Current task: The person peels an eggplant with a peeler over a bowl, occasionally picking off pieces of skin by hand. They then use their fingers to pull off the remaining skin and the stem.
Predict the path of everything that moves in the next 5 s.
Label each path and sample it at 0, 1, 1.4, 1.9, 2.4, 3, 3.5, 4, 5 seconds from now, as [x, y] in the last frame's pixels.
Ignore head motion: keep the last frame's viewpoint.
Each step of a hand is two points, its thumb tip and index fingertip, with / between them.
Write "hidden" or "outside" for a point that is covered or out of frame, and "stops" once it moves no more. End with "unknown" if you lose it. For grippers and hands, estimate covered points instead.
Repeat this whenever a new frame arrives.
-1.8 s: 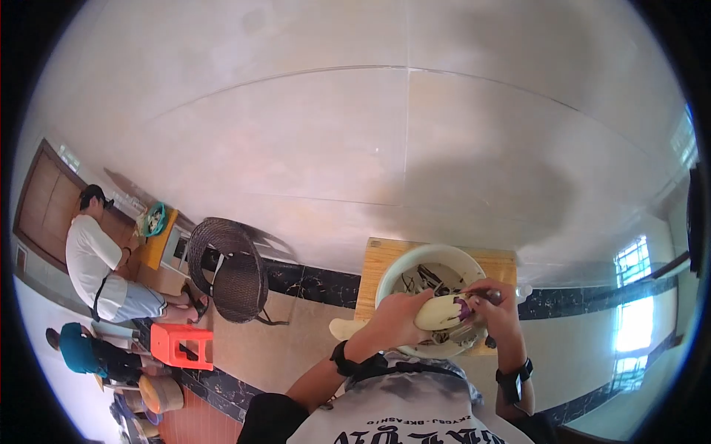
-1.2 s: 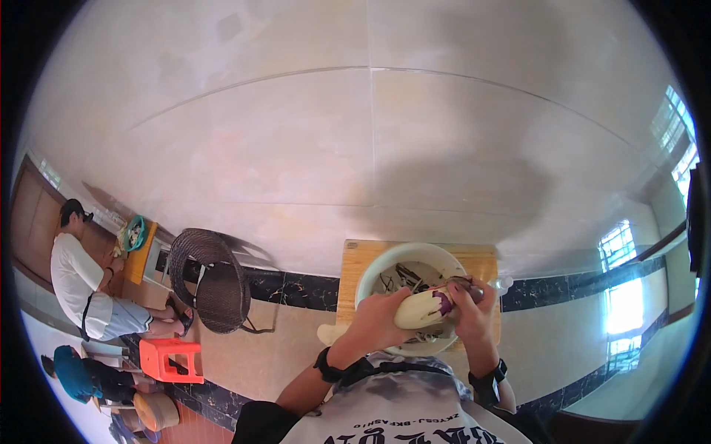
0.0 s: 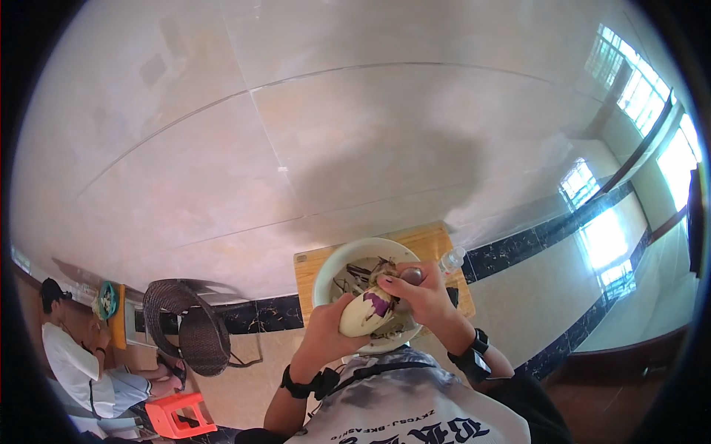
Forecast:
long, mostly peeled eggplant: [358, 319] [355, 328] [355, 333] [355, 337] [360, 334] [364, 335] [364, 329] [360, 323] [358, 322]
vegetable peeler with brown handle: [412, 284] [404, 299] [410, 301] [411, 315] [409, 327] [411, 331] [413, 312] [415, 305] [410, 304]
left hand: [371, 336]/[361, 307] [370, 351]/[372, 317] [370, 357]/[375, 321] [360, 354]/[358, 323] [365, 345]/[356, 321] [372, 341]/[360, 319] [375, 343]/[365, 318] [370, 342]/[364, 314] [366, 344]/[359, 315]
right hand: [381, 278]/[376, 276] [381, 313]/[367, 291] [382, 310]/[380, 293] [383, 313]/[396, 321] [386, 304]/[377, 307] [391, 302]/[382, 309] [388, 299]/[388, 298] [386, 308]/[379, 277] [392, 309]/[384, 290]

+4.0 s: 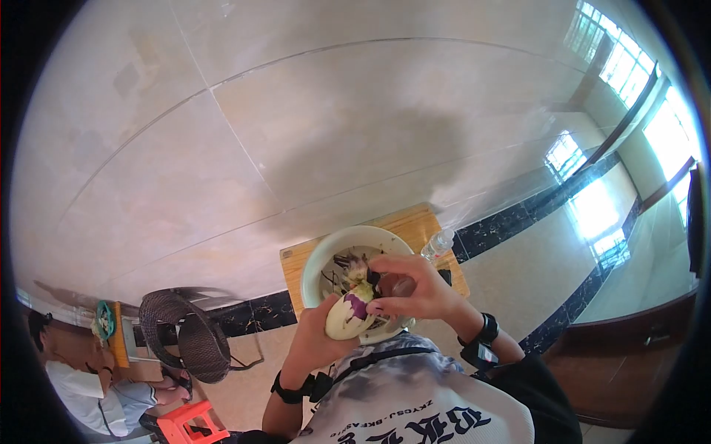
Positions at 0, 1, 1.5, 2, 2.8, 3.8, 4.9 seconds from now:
vegetable peeler with brown handle: [401, 297] [396, 296] [406, 310] [405, 303] [397, 316] [394, 303] [401, 324]
left hand: [360, 337]/[351, 309] [356, 340]/[345, 310] [365, 347]/[357, 314] [363, 355]/[356, 322] [364, 346]/[354, 317] [361, 345]/[350, 317] [352, 323]/[338, 305]
right hand: [370, 303]/[360, 270] [378, 302]/[367, 283] [384, 302]/[371, 289] [386, 305]/[380, 291] [373, 292]/[365, 290] [366, 288]/[368, 297] [370, 284]/[366, 291]

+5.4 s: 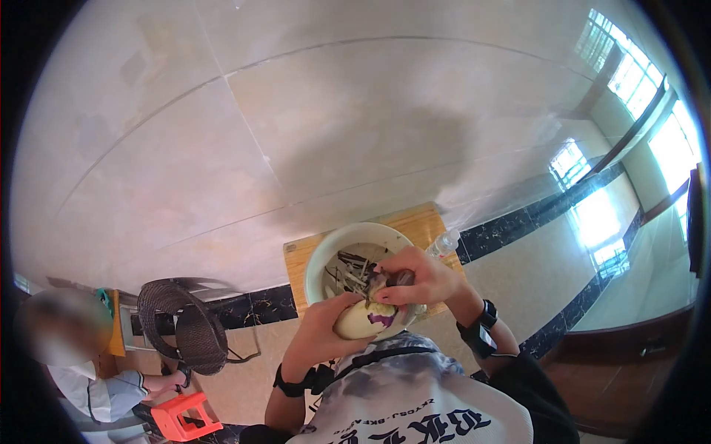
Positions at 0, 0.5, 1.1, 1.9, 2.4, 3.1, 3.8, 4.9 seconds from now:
long, mostly peeled eggplant: [355, 322] [333, 319] [327, 325] [325, 330] [326, 332] [321, 331] stops
vegetable peeler with brown handle: [410, 295] [392, 292] [395, 306] [394, 308] [401, 305] [398, 309] [403, 315] [407, 315]
left hand: [370, 337]/[361, 303] [355, 321]/[345, 289] [359, 334]/[356, 302] [352, 334]/[356, 305] [351, 331]/[356, 305] [356, 328]/[358, 306] [356, 329]/[363, 311] [354, 331]/[360, 312]
right hand: [379, 297]/[380, 290] [360, 303]/[366, 272] [376, 310]/[377, 297] [375, 309]/[381, 302] [380, 313]/[384, 300] [381, 313]/[386, 304] [386, 321]/[393, 315] [383, 318]/[391, 309]

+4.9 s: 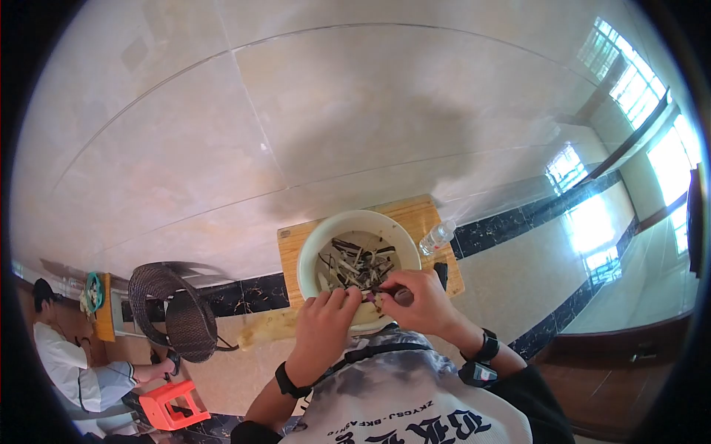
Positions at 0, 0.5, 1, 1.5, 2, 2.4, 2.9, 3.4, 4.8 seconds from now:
long, mostly peeled eggplant: [313, 319] [308, 319] [312, 318] [310, 313] [320, 307] [318, 307] [315, 306] [323, 303] [324, 308]
vegetable peeler with brown handle: [403, 299] [394, 298] [404, 301] [411, 313] [412, 304] [407, 301] [402, 300] [406, 299] [399, 295]
left hand: [348, 314]/[355, 295] [346, 314]/[353, 293] [349, 313]/[356, 293] [350, 308]/[358, 292] [342, 301]/[350, 282] [347, 299]/[354, 282] [345, 307]/[355, 281] [348, 302]/[357, 279] [345, 312]/[346, 279]
right hand: [379, 301]/[387, 293] [376, 296]/[384, 291] [380, 292]/[387, 289] [380, 299]/[382, 296] [382, 282]/[379, 275] [378, 287]/[382, 284] [375, 284]/[381, 285] [379, 281]/[384, 278] [378, 283]/[377, 278]

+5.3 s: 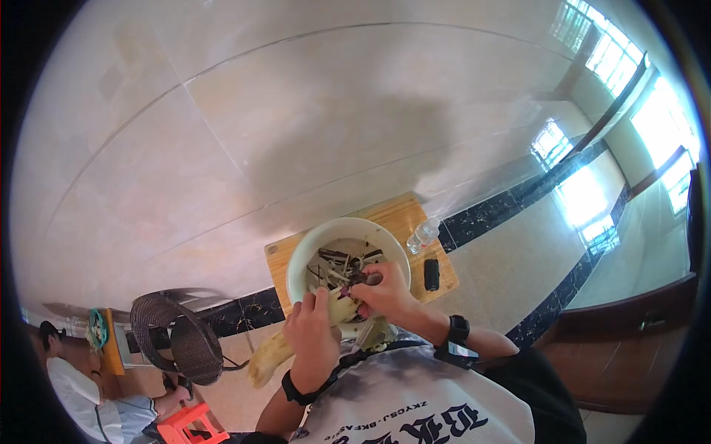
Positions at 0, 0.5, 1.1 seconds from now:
vegetable peeler with brown handle: [374, 311] [360, 306] [369, 304]
left hand: [329, 328]/[324, 294] [324, 316]/[316, 287] [316, 310]/[307, 287]
right hand: [349, 288]/[352, 289] [345, 272]/[346, 276] [338, 269]/[338, 273]

